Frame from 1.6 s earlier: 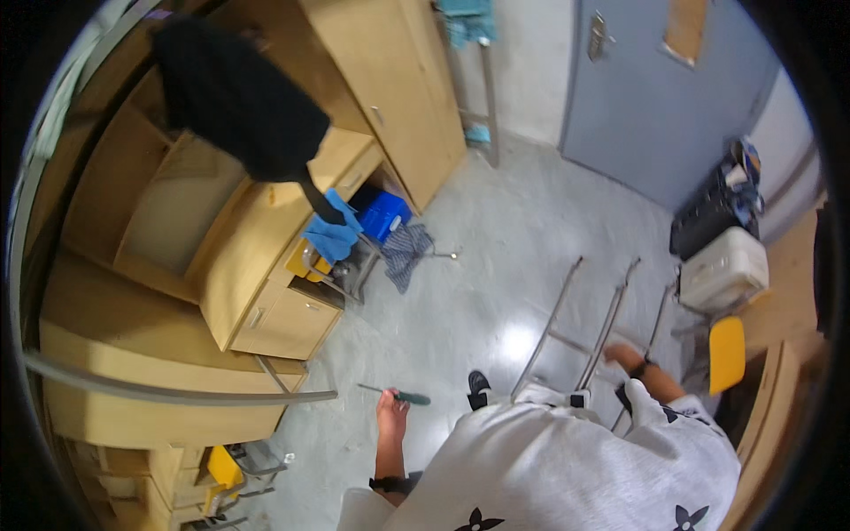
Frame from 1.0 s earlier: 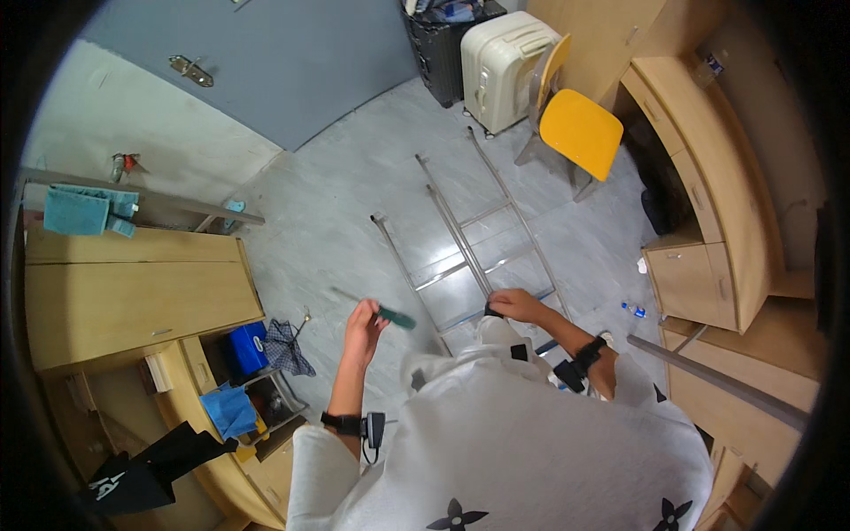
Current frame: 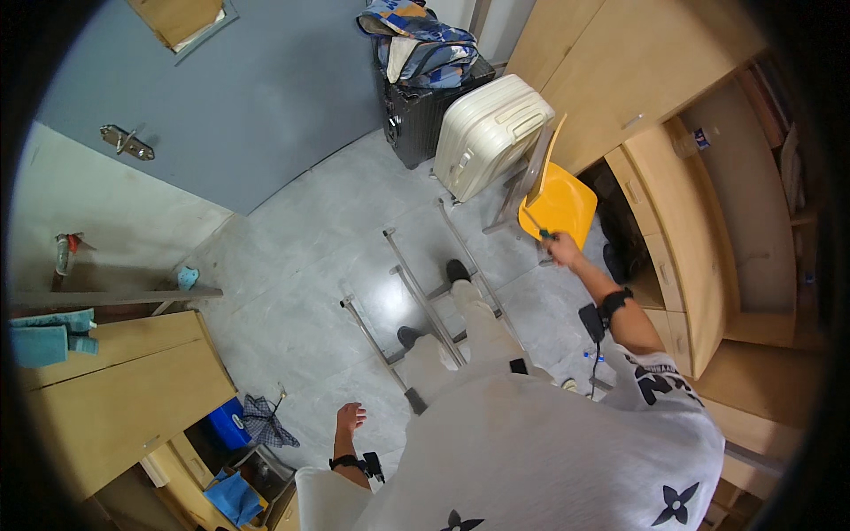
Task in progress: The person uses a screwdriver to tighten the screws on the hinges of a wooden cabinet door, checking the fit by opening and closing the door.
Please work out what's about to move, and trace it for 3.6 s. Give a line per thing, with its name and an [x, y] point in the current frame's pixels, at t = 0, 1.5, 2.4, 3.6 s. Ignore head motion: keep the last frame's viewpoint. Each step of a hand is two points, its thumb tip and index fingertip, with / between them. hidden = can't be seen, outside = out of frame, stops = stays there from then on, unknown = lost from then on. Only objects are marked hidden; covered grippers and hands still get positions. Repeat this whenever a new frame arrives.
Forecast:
green-handled screwdriver: [542, 230] [490, 126] [370, 158] hidden
white suitcase: [489, 133] [476, 115] [384, 134] [411, 138]
left hand: [356, 401]/[361, 402] [384, 392]/[388, 391] [389, 418]/[391, 418] [344, 320]/[345, 323]
right hand: [541, 239]/[545, 244] [490, 133]/[495, 134] [381, 164]/[381, 165] [625, 273]/[620, 275]

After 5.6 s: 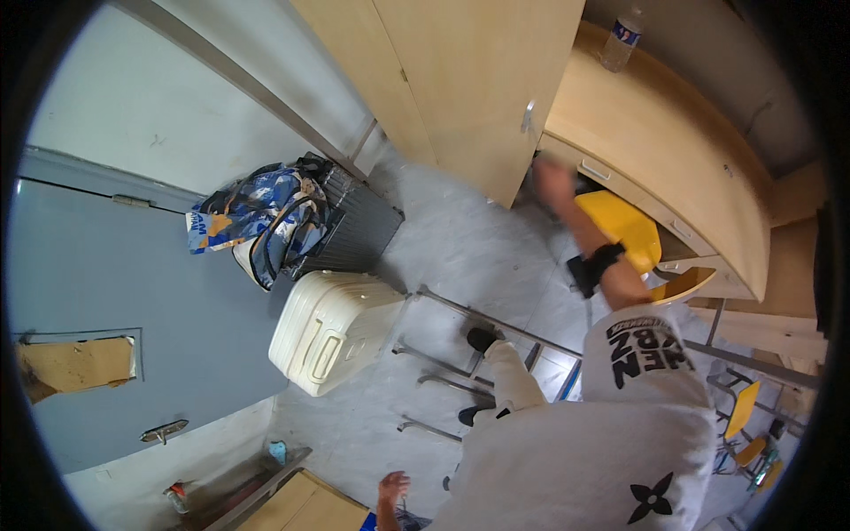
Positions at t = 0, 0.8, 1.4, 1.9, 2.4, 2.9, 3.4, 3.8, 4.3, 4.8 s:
green-handled screwdriver: hidden [523, 319] [403, 186] [388, 183] [360, 184] [341, 199] [335, 196] [335, 196] [333, 196] [328, 198]
wooden cabinet door: [478, 80] [299, 72] [311, 84] [325, 108] [312, 107] [275, 118] stops
left hand: [396, 473]/[404, 471] [301, 149]/[292, 136] [253, 130]/[242, 126] [281, 181]/[279, 182] [289, 182]/[288, 186] [311, 182]/[322, 175] stops
right hand: [530, 167]/[540, 165] [527, 325]/[534, 331] [411, 184]/[420, 194] [395, 177]/[400, 188] [369, 184]/[370, 195] [349, 196]/[348, 211] [343, 193]/[341, 208] [343, 192]/[341, 208] [344, 195]/[337, 210] [347, 201]/[338, 214]

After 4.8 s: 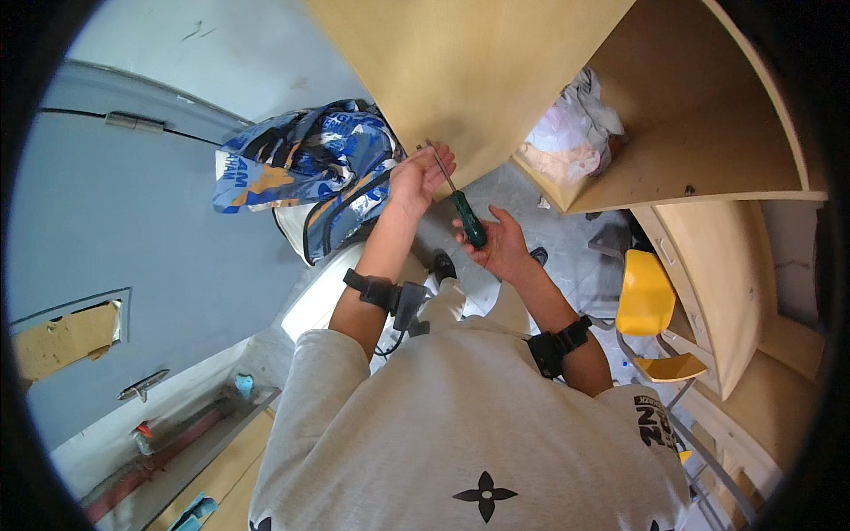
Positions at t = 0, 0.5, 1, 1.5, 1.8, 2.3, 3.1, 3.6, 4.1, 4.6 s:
left hand: [430, 150]/[438, 146] [471, 174]/[473, 176] [469, 191]/[477, 180] [474, 200]/[479, 187] [472, 197]/[476, 182] [470, 190]/[470, 170] [444, 163]/[445, 153] [443, 159]/[444, 150] stops
right hand: [482, 211]/[464, 221] [482, 218]/[501, 205] [494, 213]/[482, 223] [493, 217]/[487, 222] [494, 215]/[482, 221] [474, 227]/[485, 224] [473, 224]/[480, 226] [476, 223]/[482, 224] [486, 218]/[481, 225] [471, 224]/[483, 218]

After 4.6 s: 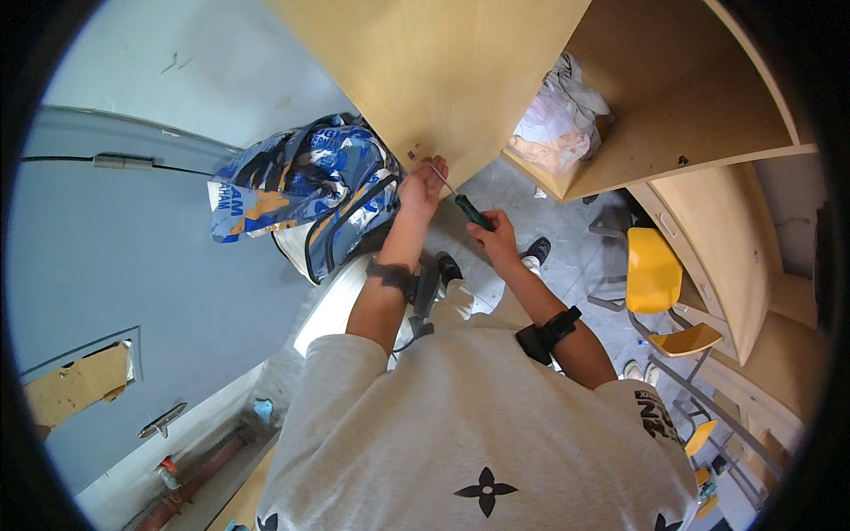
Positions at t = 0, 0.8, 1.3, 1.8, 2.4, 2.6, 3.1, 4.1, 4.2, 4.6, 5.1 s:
green-handled screwdriver: [460, 199] [459, 199] [457, 200] [459, 198] [459, 197] [457, 192] [451, 194] [454, 195] [452, 194] [445, 197] [600, 255]
wooden cabinet door: [441, 73] [441, 73] [441, 73] [441, 73] [441, 73] [441, 73] [441, 73] [441, 73] [441, 73] [409, 50] outside
small metal screw: [429, 162] [426, 163] [424, 163] [424, 163] [423, 163] [422, 161] [421, 156] [421, 157] [420, 157] [409, 160] hidden
left hand: [429, 167]/[430, 158] [422, 164]/[424, 158] [422, 164]/[425, 160] [423, 164]/[426, 161] [422, 165]/[425, 162] [425, 164]/[426, 159] [426, 162]/[424, 157] [434, 165]/[432, 163] [432, 166]/[429, 163] [415, 169]/[408, 165] [401, 163]/[395, 155]
right hand: [471, 225]/[482, 217] [484, 207]/[464, 221] [481, 211]/[464, 222] [482, 209]/[464, 221] [471, 206]/[466, 222] [463, 212]/[467, 218] [461, 216]/[463, 216] [462, 198]/[458, 206] [460, 199]/[458, 205] [452, 208]/[456, 203] [588, 262]/[586, 263]

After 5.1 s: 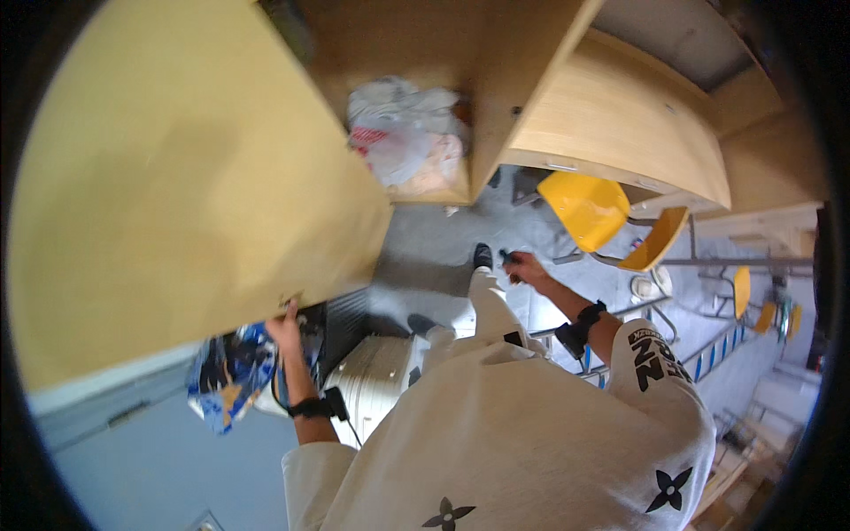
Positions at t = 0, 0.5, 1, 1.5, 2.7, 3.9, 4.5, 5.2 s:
green-handled screwdriver: [506, 256] [569, 128] [560, 125] stops
wooden cabinet door: [199, 199] [209, 206] [211, 280] [286, 260] [269, 250] [261, 243] [263, 248] [207, 267]
left hand: [298, 299]/[290, 295] [327, 322]/[315, 317] [373, 296]/[357, 289] [389, 285]/[371, 278] [386, 285]/[370, 278] [363, 291]/[366, 283] [397, 295]/[375, 276] [377, 297]/[368, 290]
right hand: [505, 264]/[506, 263] [552, 132]/[564, 141] [447, 237]/[447, 243] [381, 276]/[389, 283] [378, 268]/[378, 274] [380, 272]/[385, 276] [386, 268]/[389, 272] [386, 272]/[390, 286]

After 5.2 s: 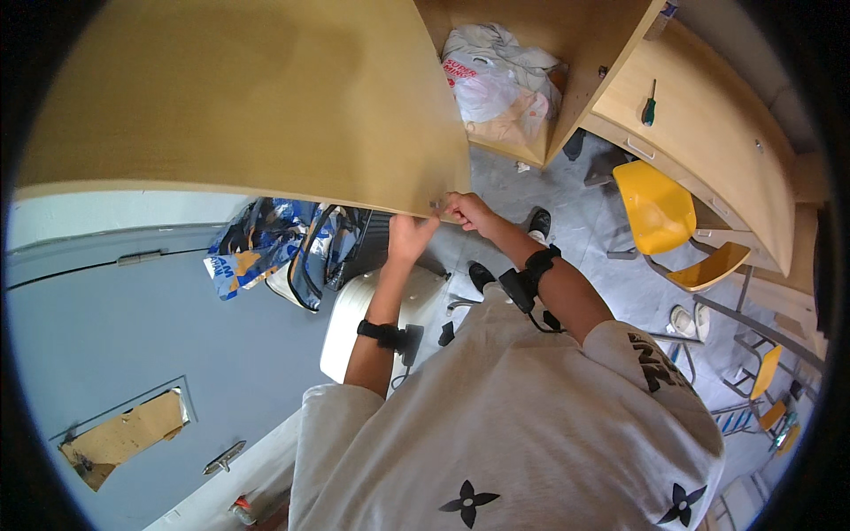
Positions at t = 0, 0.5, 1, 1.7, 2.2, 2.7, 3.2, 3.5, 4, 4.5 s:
wooden cabinet door: [272, 106] [270, 101] [269, 102] [275, 99] [274, 95] [267, 101] [372, 107] stops
silver metal cabinet handle: hidden hidden hidden hidden hidden hidden [399, 217] [399, 263] [475, 297] [615, 273]
small metal screw: hidden hidden hidden hidden hidden hidden [497, 202] [480, 244] [497, 301] [639, 274]
left hand: [433, 212]/[427, 204] [435, 213]/[431, 202] [432, 215]/[427, 205] [427, 216]/[423, 205] [426, 214]/[422, 205] [419, 215]/[418, 207] [406, 219]/[410, 225] [394, 243]/[406, 259] [458, 299]/[460, 319] [611, 271]/[599, 292]
right hand: [449, 195]/[449, 210] [444, 195]/[442, 200] [442, 202]/[437, 204] [436, 197]/[434, 204] [434, 196]/[438, 203] [435, 197]/[436, 207] [506, 199]/[509, 208] [493, 244]/[489, 243] [513, 300]/[509, 293] [650, 276]/[649, 272]

